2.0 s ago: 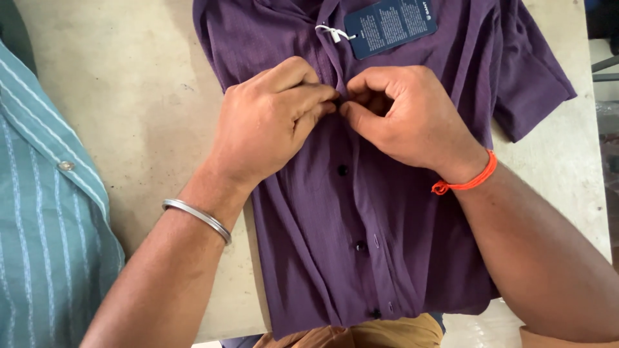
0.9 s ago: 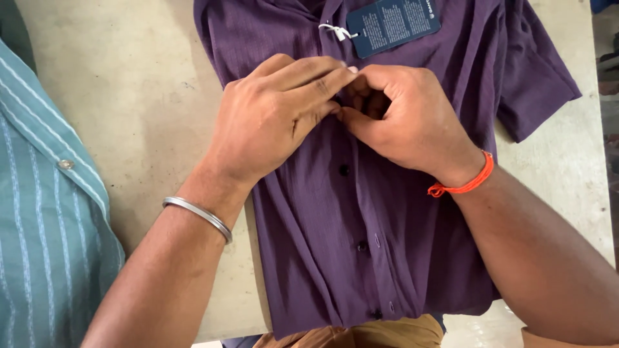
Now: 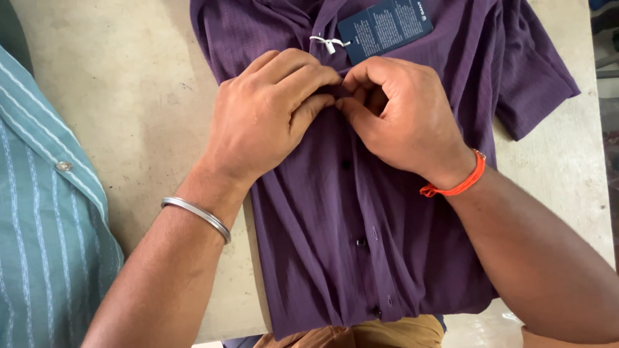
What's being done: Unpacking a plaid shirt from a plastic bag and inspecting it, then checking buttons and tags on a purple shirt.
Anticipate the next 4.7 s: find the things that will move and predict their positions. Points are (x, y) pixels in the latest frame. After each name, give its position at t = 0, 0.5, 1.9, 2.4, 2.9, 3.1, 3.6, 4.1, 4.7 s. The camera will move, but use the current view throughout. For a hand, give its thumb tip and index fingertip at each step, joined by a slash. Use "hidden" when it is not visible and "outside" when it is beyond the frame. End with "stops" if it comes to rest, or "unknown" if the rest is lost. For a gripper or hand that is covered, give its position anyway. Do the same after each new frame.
purple button-up shirt: (362, 150) (360, 149) (354, 150) (360, 148) (374, 135) (368, 134) (364, 151) (366, 153) (371, 151)
left hand: (333, 95)/(330, 78) (329, 93)/(326, 85) (330, 97)/(330, 79) (318, 82)/(313, 67) (334, 141)/(330, 97) (309, 139)/(315, 96) (339, 137)/(334, 119) (342, 136)/(328, 123) (340, 128)/(330, 120)
right hand: (343, 102)/(346, 90) (346, 99)/(350, 86) (354, 86)/(355, 87) (356, 87)/(359, 83) (374, 70)/(371, 22) (365, 76)/(377, 46) (362, 125)/(366, 114) (366, 121)/(365, 116) (375, 118)/(366, 120)

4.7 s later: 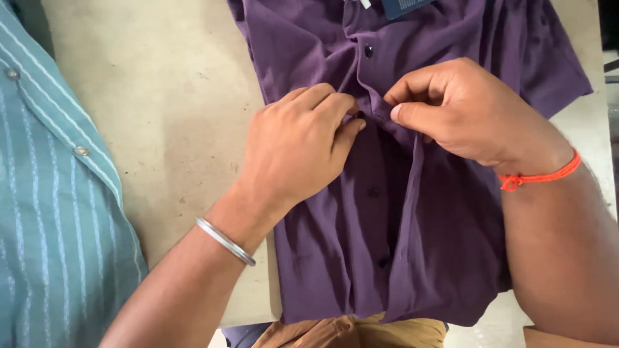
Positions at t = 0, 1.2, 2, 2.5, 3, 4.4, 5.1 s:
left hand: (359, 120)/(349, 112) (370, 128)/(357, 117) (372, 127)/(363, 99) (369, 112)/(358, 97) (365, 105)/(359, 94) (372, 117)/(363, 103) (366, 120)/(363, 80)
right hand: (394, 111)/(384, 113) (375, 115)/(378, 117) (379, 121)/(376, 117) (383, 121)/(380, 106) (376, 112)/(372, 95) (386, 101)/(375, 99) (377, 108)/(368, 99)

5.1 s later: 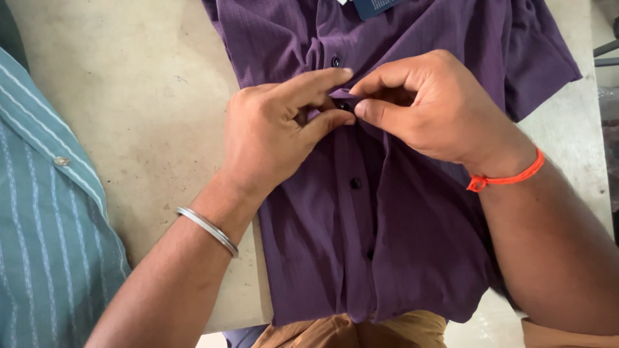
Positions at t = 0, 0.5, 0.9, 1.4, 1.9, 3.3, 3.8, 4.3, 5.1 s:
purple button-up shirt: (372, 143) (368, 150) (367, 146) (368, 147) (372, 142) (371, 133) (358, 105) (357, 101) (350, 115)
left hand: (350, 118)/(344, 77) (339, 116)/(332, 106) (340, 105)/(328, 97) (344, 103)/(331, 96) (347, 96)/(332, 89) (304, 109)/(280, 66) (318, 113)/(311, 63) (275, 135)/(296, 81) (333, 230)/(329, 226)
right hand: (361, 105)/(351, 96) (357, 122)/(349, 112) (351, 115)/(352, 96) (358, 111)/(361, 99) (361, 90)/(346, 85) (365, 71)/outside (354, 28)/(377, 17) (384, 174)/(376, 132) (386, 179)/(386, 171)

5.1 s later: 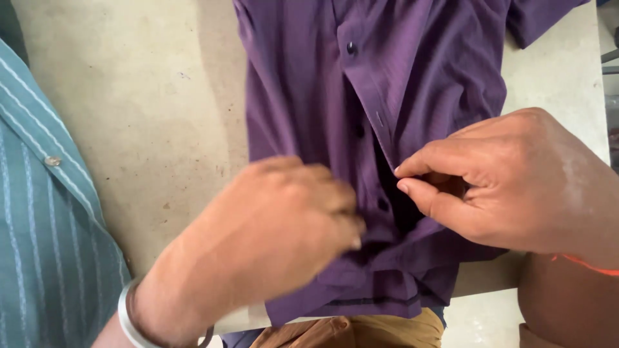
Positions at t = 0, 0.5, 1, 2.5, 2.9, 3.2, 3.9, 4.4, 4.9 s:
left hand: (353, 237)/(348, 232) (362, 156)/(353, 148) (345, 153)/(356, 122) (369, 149)/(360, 134) (356, 148)/(351, 136) (358, 143)/(351, 137) (365, 147)/(347, 141) (374, 144)/(365, 127) (377, 145)/(367, 129)
right hand: (411, 186)/(410, 177) (370, 160)/(406, 147) (396, 136)/(397, 129) (392, 131)/(388, 126) (398, 135)/(387, 120) (401, 133)/(389, 127) (385, 143)/(389, 133) (399, 131)/(397, 131) (397, 134)/(389, 126)

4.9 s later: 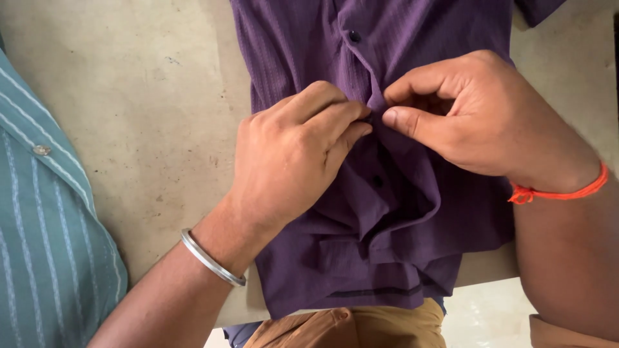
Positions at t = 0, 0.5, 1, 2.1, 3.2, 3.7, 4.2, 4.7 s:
purple button-up shirt: (375, 106) (373, 103) (371, 100) (370, 107) (365, 111) (362, 111) (358, 120) (363, 116)
left hand: (368, 127)/(358, 112) (369, 127)/(365, 113) (367, 134)/(370, 109) (365, 124)/(349, 107) (356, 115)/(352, 101) (358, 120)/(338, 104) (337, 126)/(327, 125) (346, 110)/(340, 97)
right hand: (388, 115)/(380, 108) (386, 127)/(376, 116) (384, 132)/(371, 121) (380, 131)/(364, 100) (371, 112)/(372, 101) (373, 116)/(371, 102) (368, 131)/(359, 113) (366, 127)/(371, 109)

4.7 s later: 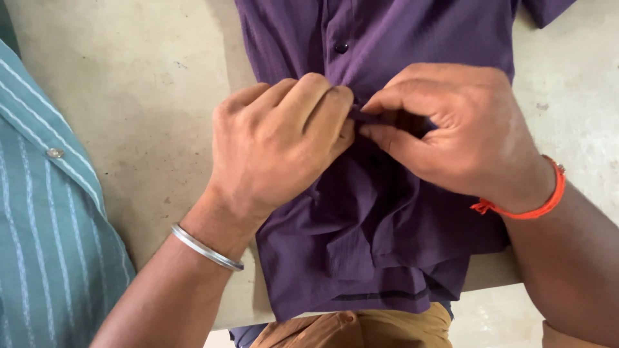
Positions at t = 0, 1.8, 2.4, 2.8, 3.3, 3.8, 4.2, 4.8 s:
purple button-up shirt: (363, 116) (365, 81) (365, 94) (364, 101) (368, 103) (376, 103) (375, 91) (369, 92)
left hand: (346, 111)/(340, 98) (298, 89)/(268, 60) (329, 266)/(336, 245) (334, 129)/(342, 102) (259, 48)/(222, 12) (249, 32)/(241, 31) outside/(218, 11) (252, 100)/(249, 54)
right hand: (366, 128)/(370, 109) (409, 27)/(434, 3) (417, 214)/(409, 208) (372, 90)/(381, 35) (386, 102)/(394, 20) (396, 107)/(407, 26) (414, 49)/outside (484, 73)/(498, 29)

